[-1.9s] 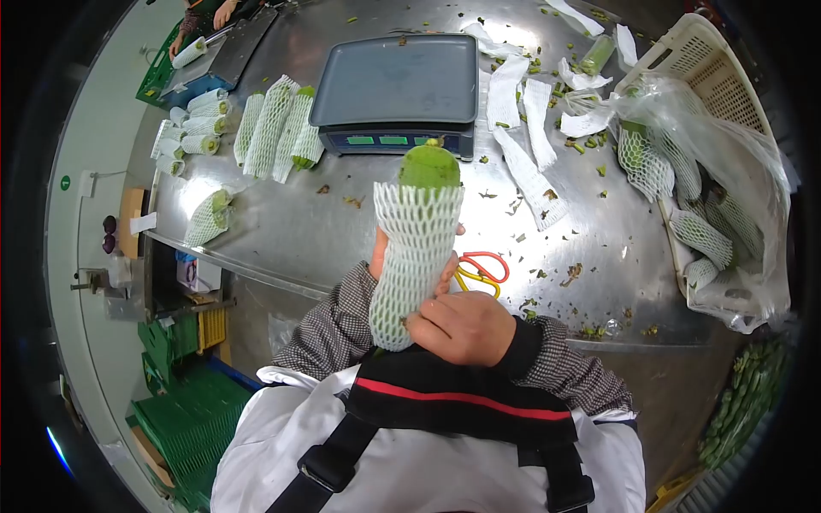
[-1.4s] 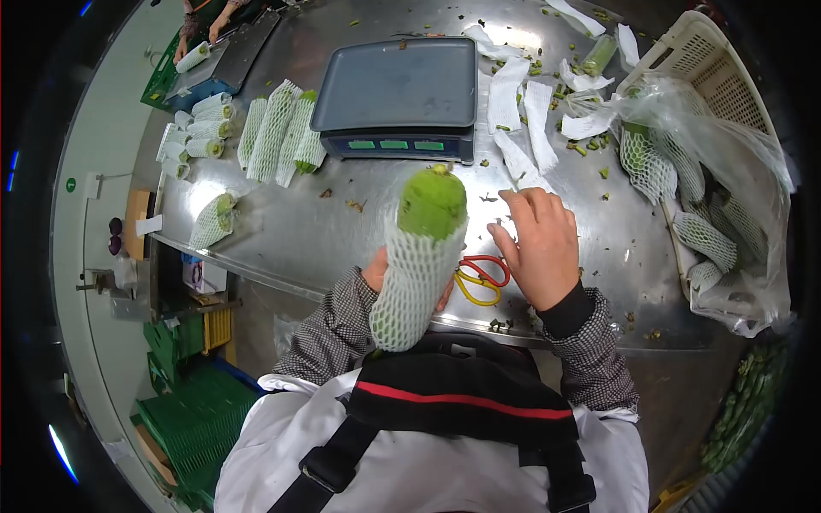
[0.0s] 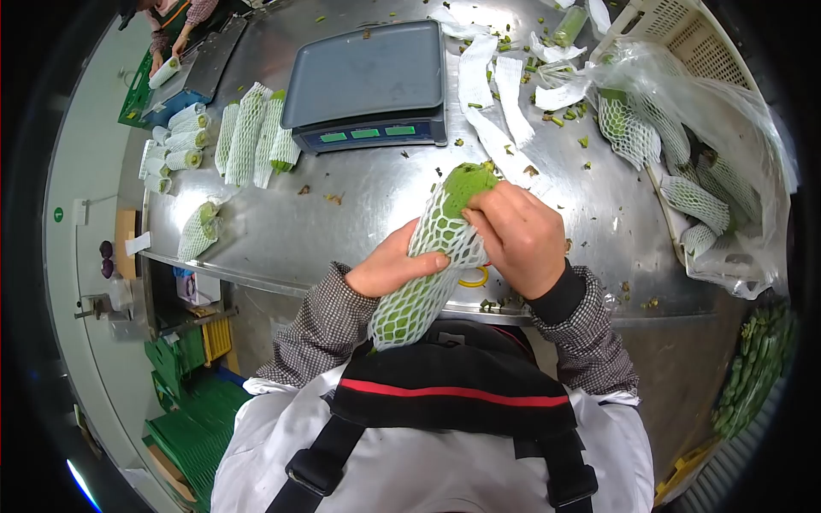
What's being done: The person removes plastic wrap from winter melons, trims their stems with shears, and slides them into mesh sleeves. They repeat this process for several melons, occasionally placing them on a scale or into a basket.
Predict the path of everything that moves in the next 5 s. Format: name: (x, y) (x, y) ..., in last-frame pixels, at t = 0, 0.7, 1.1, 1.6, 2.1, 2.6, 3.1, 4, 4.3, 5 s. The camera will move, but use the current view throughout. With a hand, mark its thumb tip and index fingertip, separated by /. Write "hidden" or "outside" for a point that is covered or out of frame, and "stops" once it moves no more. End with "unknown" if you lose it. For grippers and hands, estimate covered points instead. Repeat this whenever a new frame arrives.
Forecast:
green winter melon in white foam net: (434, 256) (435, 256) (383, 214) (323, 216) (311, 218) (331, 215) (352, 209) (389, 230) (405, 194) (378, 223)
red and yellow handled shears: (473, 276) (473, 276) (467, 259) (445, 248) (452, 259) (432, 242) (516, 244) stops
left hand: (447, 261)/(455, 223) (439, 260)/(450, 225) (373, 208)/(405, 195) (286, 217)/(315, 197) (277, 219)/(304, 204) (296, 206)/(325, 196) (331, 202)/(350, 188) (426, 248)/(414, 188) (338, 212)/(366, 219) (380, 218)/(405, 212)
right hand: (478, 211)/(484, 200) (506, 190)/(518, 172) (478, 259)/(490, 244) (459, 264)/(465, 256) (431, 294)/(449, 268) (416, 258)/(432, 245) (438, 246)/(437, 247) (429, 216)/(437, 195) (459, 225)/(475, 193) (403, 280)/(410, 240)

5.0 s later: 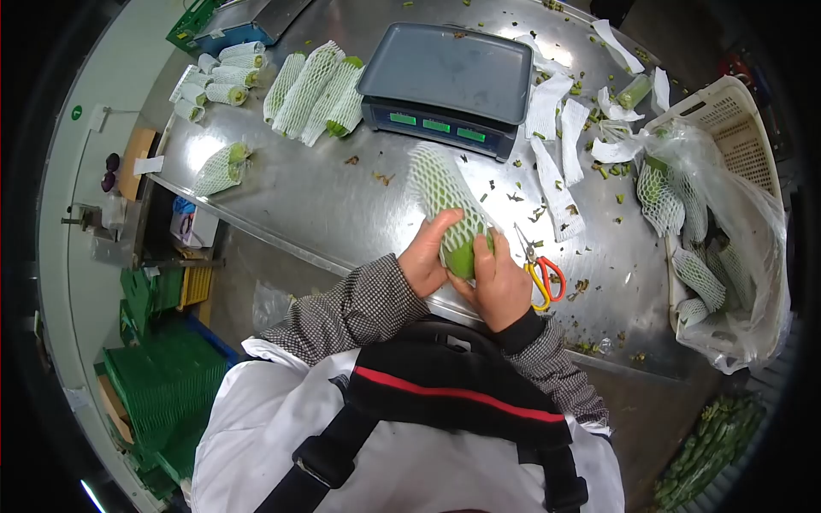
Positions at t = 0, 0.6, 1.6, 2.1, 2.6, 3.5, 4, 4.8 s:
green winter melon in white foam net: (450, 214) (447, 202) (458, 192) (479, 158) (490, 162) (279, 131) (284, 66) (282, 86)
green winter melon in white foam net: (659, 199) (659, 199) (659, 199) (659, 199) (659, 199) (659, 199) (659, 199) (666, 218)
left hand: (454, 209)/(475, 212) (428, 189)/(461, 189) (422, 183)/(467, 179) (478, 204)/(449, 158) (456, 240)/(454, 218) (273, 138)/(267, 116) (288, 80)/(273, 62) (549, 218)/(551, 212)
right hand: (456, 275)/(482, 239) (460, 299)/(456, 290) (486, 225)/(484, 224) (475, 232)/(502, 186) (511, 208)/(497, 186) (456, 244)/(475, 213) (559, 219)/(577, 205) (669, 231)/(674, 223)

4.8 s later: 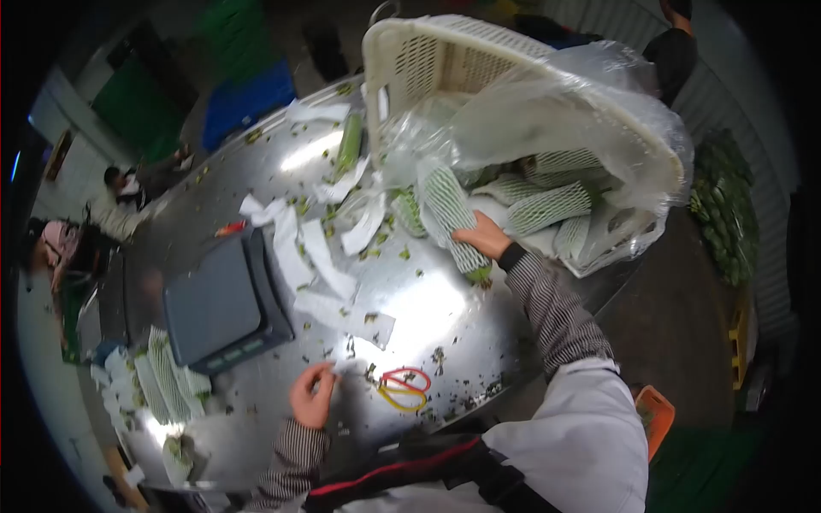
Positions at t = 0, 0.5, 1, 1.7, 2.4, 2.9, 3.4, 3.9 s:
green winter melon in white foam net: (453, 221) (366, 369) (321, 408) (347, 432) (344, 462) (335, 432) (321, 429) (322, 437)
left hand: (329, 375)/(329, 366) (349, 407)/(353, 379) (340, 447)/(316, 403) (357, 469)/(341, 424) (321, 493)/(369, 458) (344, 473)/(329, 416) (324, 469)/(326, 414) (282, 456)/(329, 418)
right hand: (456, 239)/(461, 218) (377, 387)/(364, 379) (330, 429)/(326, 403) (348, 425)/(353, 419) (346, 416)/(346, 411) (361, 363)/(359, 359) (331, 445)/(320, 428) (321, 459)/(319, 453)

